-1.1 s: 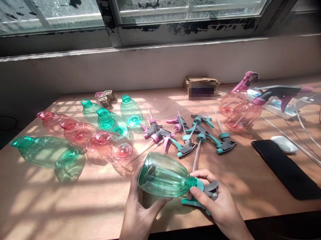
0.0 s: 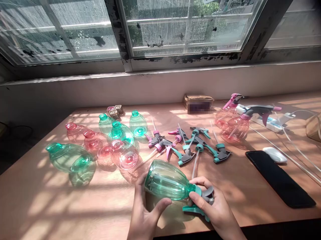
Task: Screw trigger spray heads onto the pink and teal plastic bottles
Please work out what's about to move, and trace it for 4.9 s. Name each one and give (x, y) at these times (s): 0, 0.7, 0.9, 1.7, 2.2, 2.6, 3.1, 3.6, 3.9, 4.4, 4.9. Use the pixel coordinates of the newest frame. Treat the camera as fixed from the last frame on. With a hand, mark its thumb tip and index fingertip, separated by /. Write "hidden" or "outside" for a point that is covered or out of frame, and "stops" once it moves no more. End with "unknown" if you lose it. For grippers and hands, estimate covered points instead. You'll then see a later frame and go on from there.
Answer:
teal and grey trigger spray head: (205, 199) (204, 197) (204, 196) (204, 196) (204, 196) (205, 196) (205, 196) (205, 196) (205, 195) (206, 192) (204, 198)

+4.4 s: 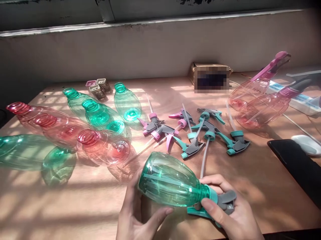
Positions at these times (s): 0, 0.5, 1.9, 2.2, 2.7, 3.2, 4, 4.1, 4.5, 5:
teal plastic bottle: (171, 181) (166, 186) (168, 183) (167, 185) (166, 186) (164, 187) (170, 183) (172, 183) (167, 183) (165, 187)
teal and grey trigger spray head: (222, 203) (219, 211) (219, 211) (218, 210) (216, 211) (215, 211) (222, 209) (224, 210) (217, 208) (217, 211)
left hand: (168, 198)/(146, 170) (170, 209)/(141, 169) (171, 209)/(144, 171) (169, 209)/(143, 170) (166, 207)/(140, 168) (168, 218)/(137, 170) (165, 201)/(144, 171) (169, 203)/(144, 169) (161, 201)/(142, 169) (173, 221)/(142, 169)
right hand: (202, 197)/(197, 186) (199, 206)/(195, 193) (200, 206)/(195, 196) (201, 204)/(194, 195) (198, 210)/(192, 197) (197, 212)/(192, 196) (207, 201)/(197, 188) (208, 202)/(199, 189) (200, 205)/(193, 192) (198, 212)/(194, 197)

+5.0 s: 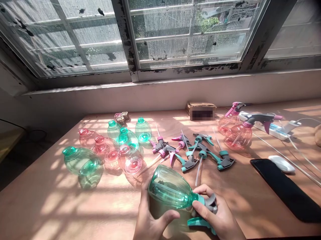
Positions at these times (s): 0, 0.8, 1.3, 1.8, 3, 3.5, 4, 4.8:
left hand: (176, 207)/(154, 176) (168, 196)/(152, 174) (172, 202)/(153, 176) (170, 199)/(154, 175) (170, 198)/(155, 176) (170, 197)/(155, 175) (170, 197)/(155, 175) (174, 201)/(156, 175)
right hand: (193, 202)/(192, 199) (192, 199)/(191, 197) (192, 199)/(191, 196) (194, 197)/(191, 194) stops

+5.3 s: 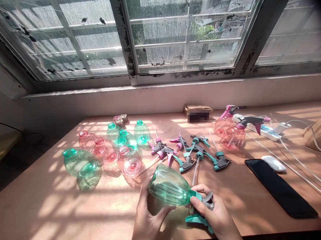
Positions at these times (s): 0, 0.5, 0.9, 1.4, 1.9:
left hand: (171, 200)/(154, 177) (168, 200)/(153, 178) (165, 200)/(151, 177) (165, 195)/(154, 175) (171, 200)/(153, 176)
right hand: (191, 197)/(189, 195) (192, 197)/(191, 197) (189, 202)/(190, 202) (191, 197)/(190, 197) (188, 202)/(190, 196)

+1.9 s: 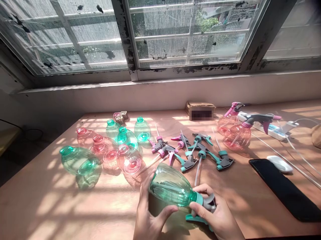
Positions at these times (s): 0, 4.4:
left hand: (173, 200)/(154, 174) (317, 209)/(294, 160)

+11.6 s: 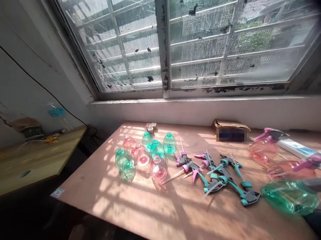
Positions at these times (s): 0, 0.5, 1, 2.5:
pink plastic bottle: (159, 170) (159, 170) (159, 170) (171, 186)
pink and grey trigger spray head: (193, 168) (193, 168) (193, 168) (237, 205)

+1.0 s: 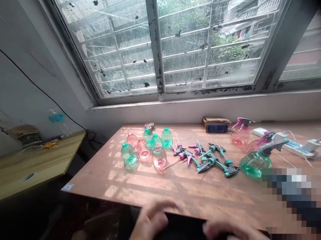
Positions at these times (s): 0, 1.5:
pink plastic bottle: (159, 159) (170, 166)
pink and grey trigger spray head: (187, 155) (220, 174)
left hand: (166, 203)/(170, 200) (171, 169)/(161, 163)
right hand: (212, 203)/(205, 192) (215, 166)/(219, 163)

